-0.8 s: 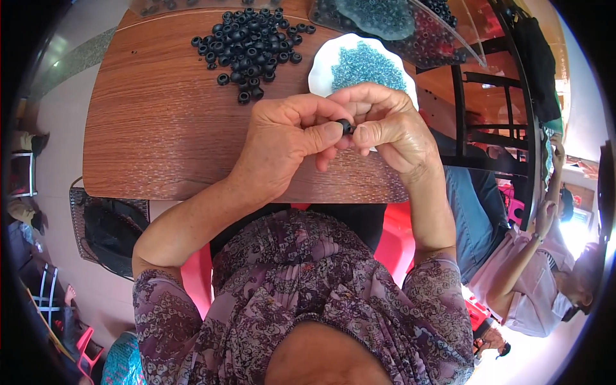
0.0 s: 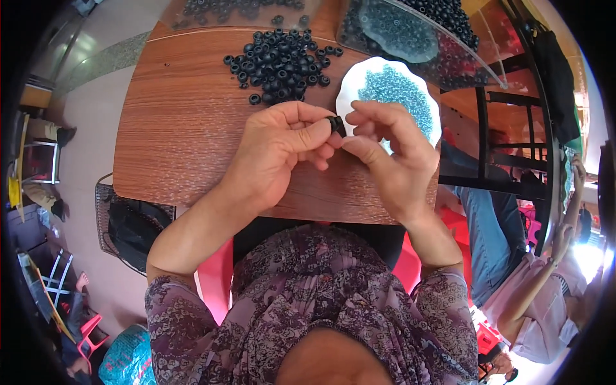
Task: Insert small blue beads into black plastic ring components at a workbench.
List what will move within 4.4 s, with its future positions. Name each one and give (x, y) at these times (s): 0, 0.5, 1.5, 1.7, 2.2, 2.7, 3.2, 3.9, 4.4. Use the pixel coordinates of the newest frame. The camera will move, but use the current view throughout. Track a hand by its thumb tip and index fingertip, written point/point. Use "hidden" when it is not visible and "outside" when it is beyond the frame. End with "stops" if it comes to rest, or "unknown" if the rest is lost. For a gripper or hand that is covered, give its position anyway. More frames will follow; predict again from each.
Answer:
black plastic ring: (229, 61) (229, 61) (229, 61) (229, 61) (224, 61) (213, 63) (276, 117) (302, 140) (305, 147)
left hand: (327, 125)/(335, 122) (329, 123)/(340, 125) outside (211, 2)/outside (219, 66)/(224, 56) (215, 67)/(220, 60) (273, 124)/(275, 105) (297, 138)/(307, 132) (298, 143)/(311, 136)
right hand: (350, 139)/(357, 108) (344, 138)/(349, 113) (351, 134)/(352, 117) (348, 137)/(349, 124) (338, 144)/(338, 133) (320, 142)/(316, 131) (300, 131)/(292, 103) (312, 149)/(306, 126) (316, 153)/(314, 135)

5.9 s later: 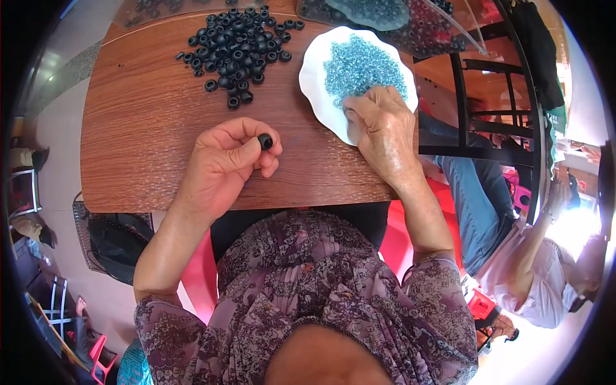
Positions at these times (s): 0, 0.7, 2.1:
black plastic ring: (265, 141) (267, 142) (272, 129)
left hand: (257, 139)/(269, 141) (259, 141)/(269, 141) (263, 131)/(275, 119)
right hand: (358, 114)/(352, 104) (353, 112)/(346, 102) (285, 142)/(288, 132)

